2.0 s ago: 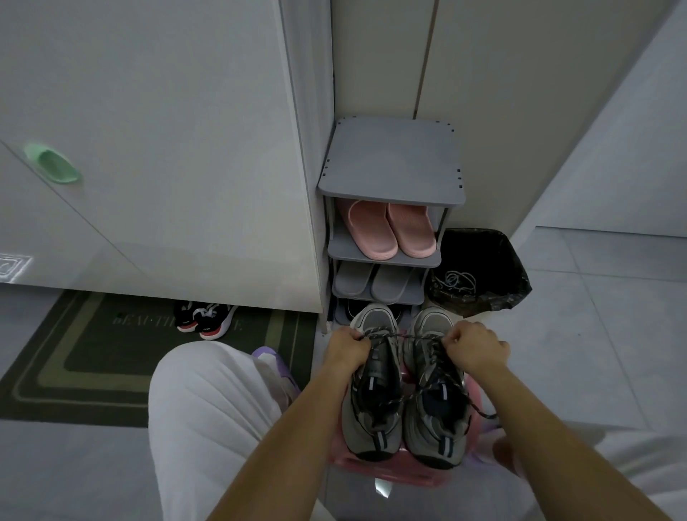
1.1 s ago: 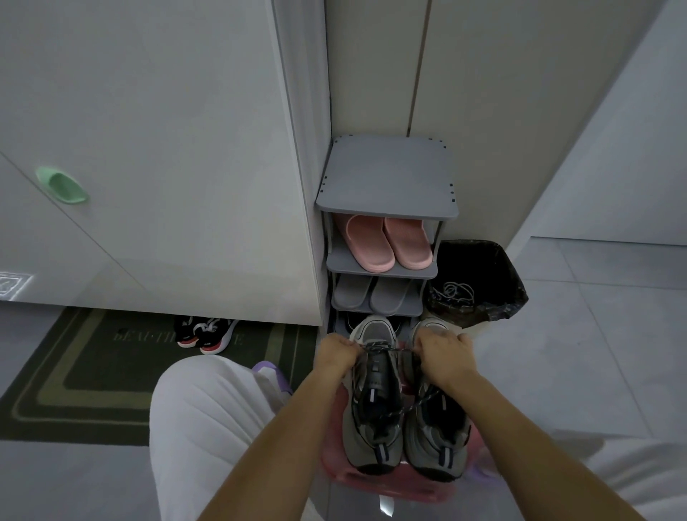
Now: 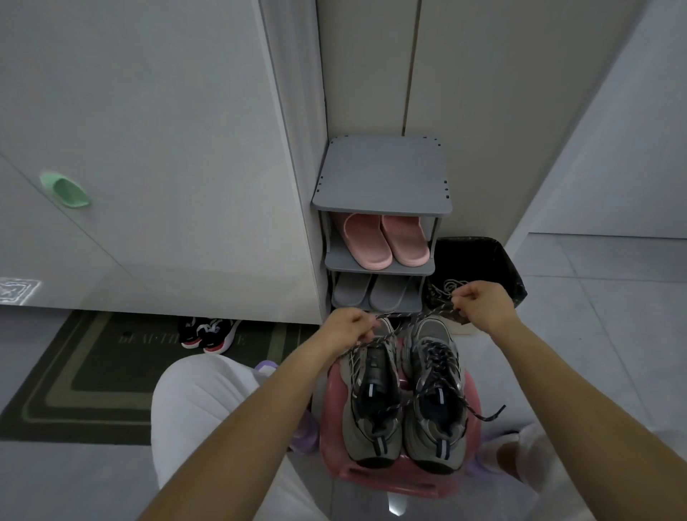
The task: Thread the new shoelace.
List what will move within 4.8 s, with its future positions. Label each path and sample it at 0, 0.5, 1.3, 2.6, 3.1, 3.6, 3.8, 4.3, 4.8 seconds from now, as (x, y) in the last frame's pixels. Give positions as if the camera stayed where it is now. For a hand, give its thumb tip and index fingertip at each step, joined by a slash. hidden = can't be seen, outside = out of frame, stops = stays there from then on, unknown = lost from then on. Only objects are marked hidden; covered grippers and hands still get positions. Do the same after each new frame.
dark speckled shoelace: (403, 322) (399, 334) (388, 341) (396, 344) (363, 347) (384, 344) (386, 344) (378, 342) (365, 345)
left hand: (370, 317)/(374, 328) (364, 339)/(358, 345) (382, 356)/(383, 349) (375, 347)/(382, 352) (305, 359)/(309, 362) (378, 348)/(379, 338) (373, 344)/(378, 338) (360, 340)/(359, 344) (329, 358)/(332, 365)
right hand: (456, 300)/(452, 299) (453, 316)/(456, 308) (402, 338)/(400, 341) (392, 362)/(402, 373) (390, 362)/(402, 375) (387, 357)/(393, 370) stops

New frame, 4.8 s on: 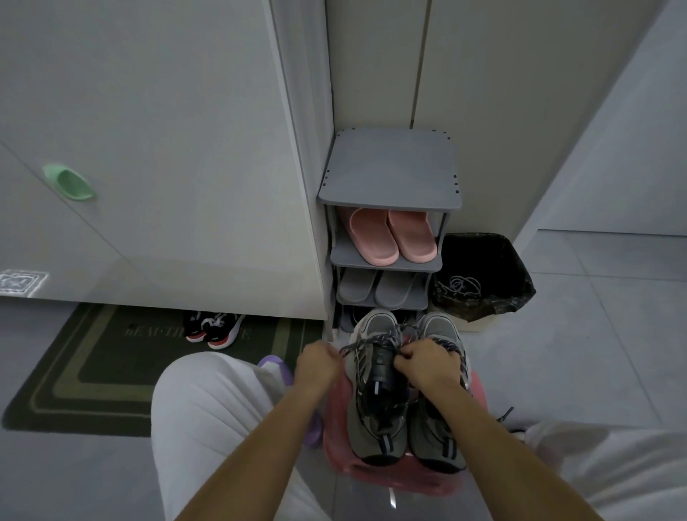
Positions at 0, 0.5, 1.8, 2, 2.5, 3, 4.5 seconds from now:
dark speckled shoelace: (370, 342) (393, 342) (375, 341) (377, 342) (380, 339) (373, 292) (370, 336)
left hand: (334, 354)/(337, 362) (382, 349)/(387, 354) (356, 351)/(354, 353) (364, 353)/(363, 360) (368, 336)/(359, 352) (354, 291)/(353, 300) (366, 339)/(362, 341)
right hand: (397, 355)/(402, 368) (399, 356)/(398, 364) (401, 355)/(410, 372) (399, 355)/(403, 370) (395, 341)/(389, 340) (374, 288)/(380, 290) (383, 344)/(381, 347)

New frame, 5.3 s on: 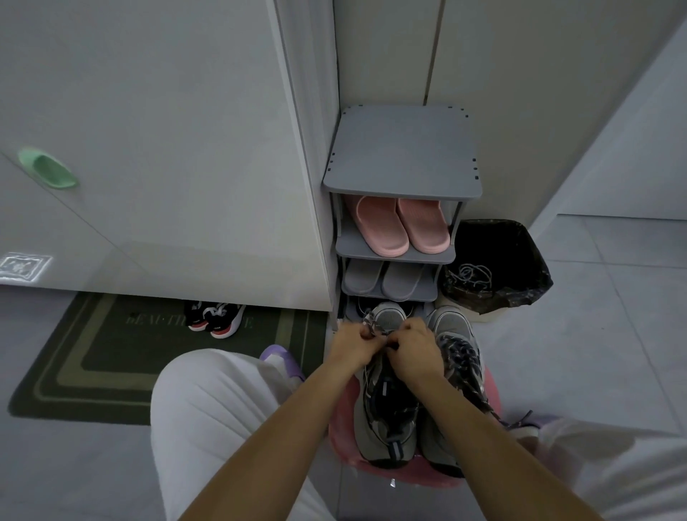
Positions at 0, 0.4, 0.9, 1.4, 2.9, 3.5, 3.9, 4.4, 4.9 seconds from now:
dark speckled shoelace: (377, 331) (377, 332) (377, 333) (381, 335) (390, 340) (396, 340) (390, 342) (397, 340) (403, 342)
left hand: (388, 337)/(373, 347) (382, 354)/(379, 343) (381, 351)/(381, 344) (382, 349)/(375, 339) (390, 355)/(366, 337) (385, 351)/(363, 324) (392, 356)/(380, 328) (389, 355)/(373, 335) (380, 346)/(368, 359)
right hand: (390, 341)/(386, 338) (391, 339)/(391, 341) (381, 338)/(376, 332) (406, 342)/(401, 343) (434, 325)/(434, 320) (472, 334)/(462, 325) (418, 332)/(416, 323) (453, 327)/(447, 332) (470, 340)/(496, 358)

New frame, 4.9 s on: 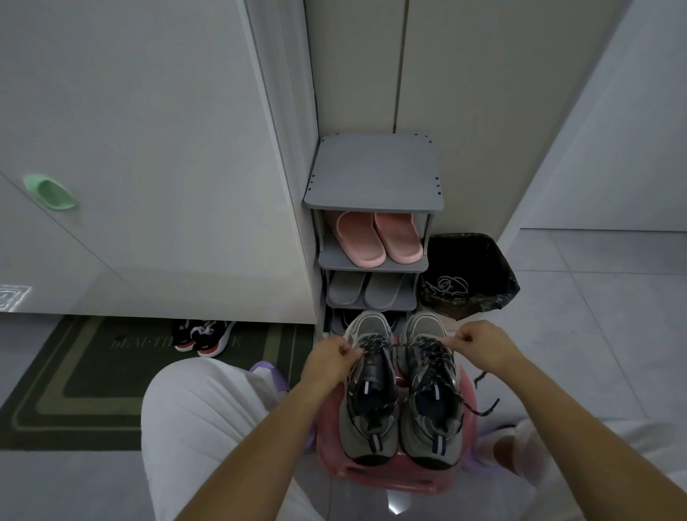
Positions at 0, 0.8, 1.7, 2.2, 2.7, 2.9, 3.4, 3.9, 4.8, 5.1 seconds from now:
dark speckled shoelace: (381, 343) (403, 326) (382, 342) (382, 342) (381, 343) (380, 342) (379, 342) (363, 345) (365, 344) (360, 346)
left hand: (361, 348)/(350, 360) (400, 336)/(404, 342) (384, 348)/(383, 348) (380, 358)/(379, 346) (381, 356)/(379, 347) (378, 352)/(378, 350) (364, 345)/(371, 347) (314, 349)/(317, 351) (322, 340)/(327, 349) (299, 359)/(305, 363)
right hand: (441, 337)/(465, 352) (419, 305)/(425, 296) (386, 346)/(385, 344) (398, 343)/(392, 343) (389, 345)/(385, 344) (386, 348)/(390, 337) (389, 364)/(395, 349) (385, 360)/(394, 351) (389, 361)/(401, 350) (389, 361)/(400, 346)

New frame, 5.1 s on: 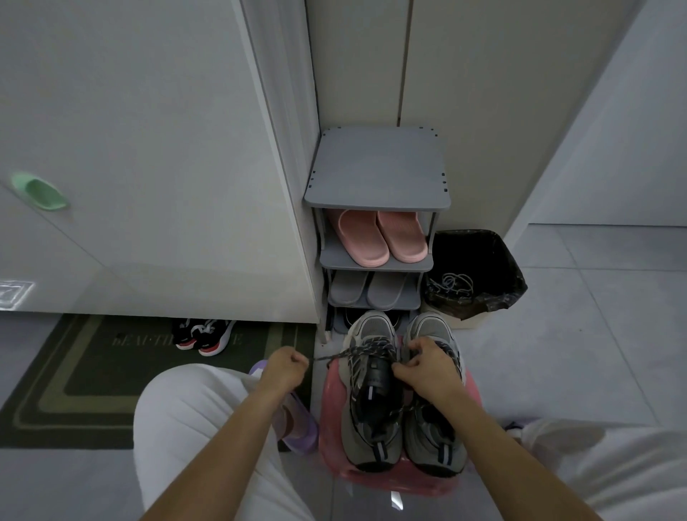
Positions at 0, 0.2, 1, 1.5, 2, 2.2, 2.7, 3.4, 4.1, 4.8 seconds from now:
dark speckled shoelace: (363, 349) (364, 350) (375, 348) (374, 349) (377, 346) (366, 336) (367, 295) (342, 324) (364, 343) (361, 343)
left hand: (300, 362)/(306, 367) (305, 383)/(307, 391) (368, 347)/(359, 349) (364, 360)/(360, 365) (361, 343)/(351, 362) (368, 315)/(361, 330) (355, 297)/(360, 302) (345, 354)/(341, 358) (359, 351)/(355, 347) (375, 364)/(364, 348)
right hand: (393, 365)/(405, 349) (394, 365)/(406, 345) (389, 367)/(393, 349) (393, 364)/(393, 354) (407, 348)/(399, 348) (376, 341)/(370, 331) (374, 273)/(376, 283) (355, 308)/(350, 306) (374, 351)/(377, 352) (373, 358)/(371, 356)

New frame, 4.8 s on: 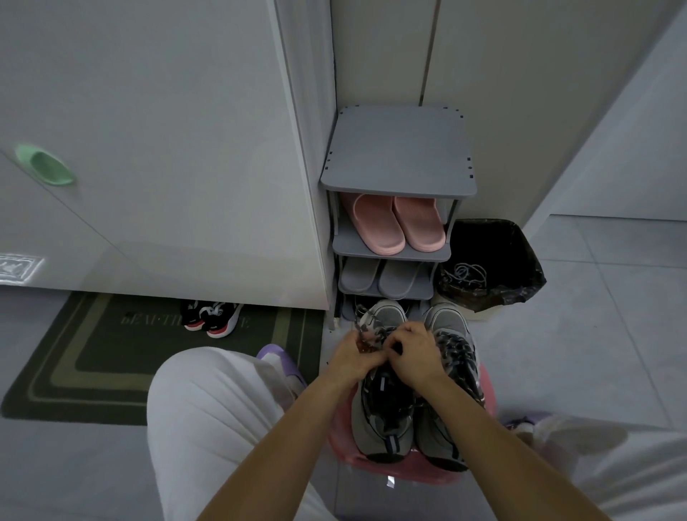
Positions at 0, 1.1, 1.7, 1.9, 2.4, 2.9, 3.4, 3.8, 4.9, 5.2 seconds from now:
dark speckled shoelace: (375, 333) (380, 338) (387, 337) (389, 338) (387, 339) (392, 339) (395, 340) stops
left hand: (389, 355)/(377, 339) (381, 357)/(375, 335) (377, 353)/(372, 337) (380, 353)/(366, 337) (377, 352)/(373, 335) (374, 351)/(370, 342) (375, 351)/(370, 341) (382, 348)/(372, 343) (403, 345)/(398, 349) (413, 343)/(398, 358)
right hand: (387, 349)/(384, 347) (392, 336)/(390, 335) (426, 334)/(426, 337) (461, 333)/(457, 337) (417, 332)/(415, 321) (463, 328)/(458, 331) (474, 320)/(471, 325) (459, 316)/(459, 335) (412, 338)/(408, 324) (411, 342)/(407, 343)

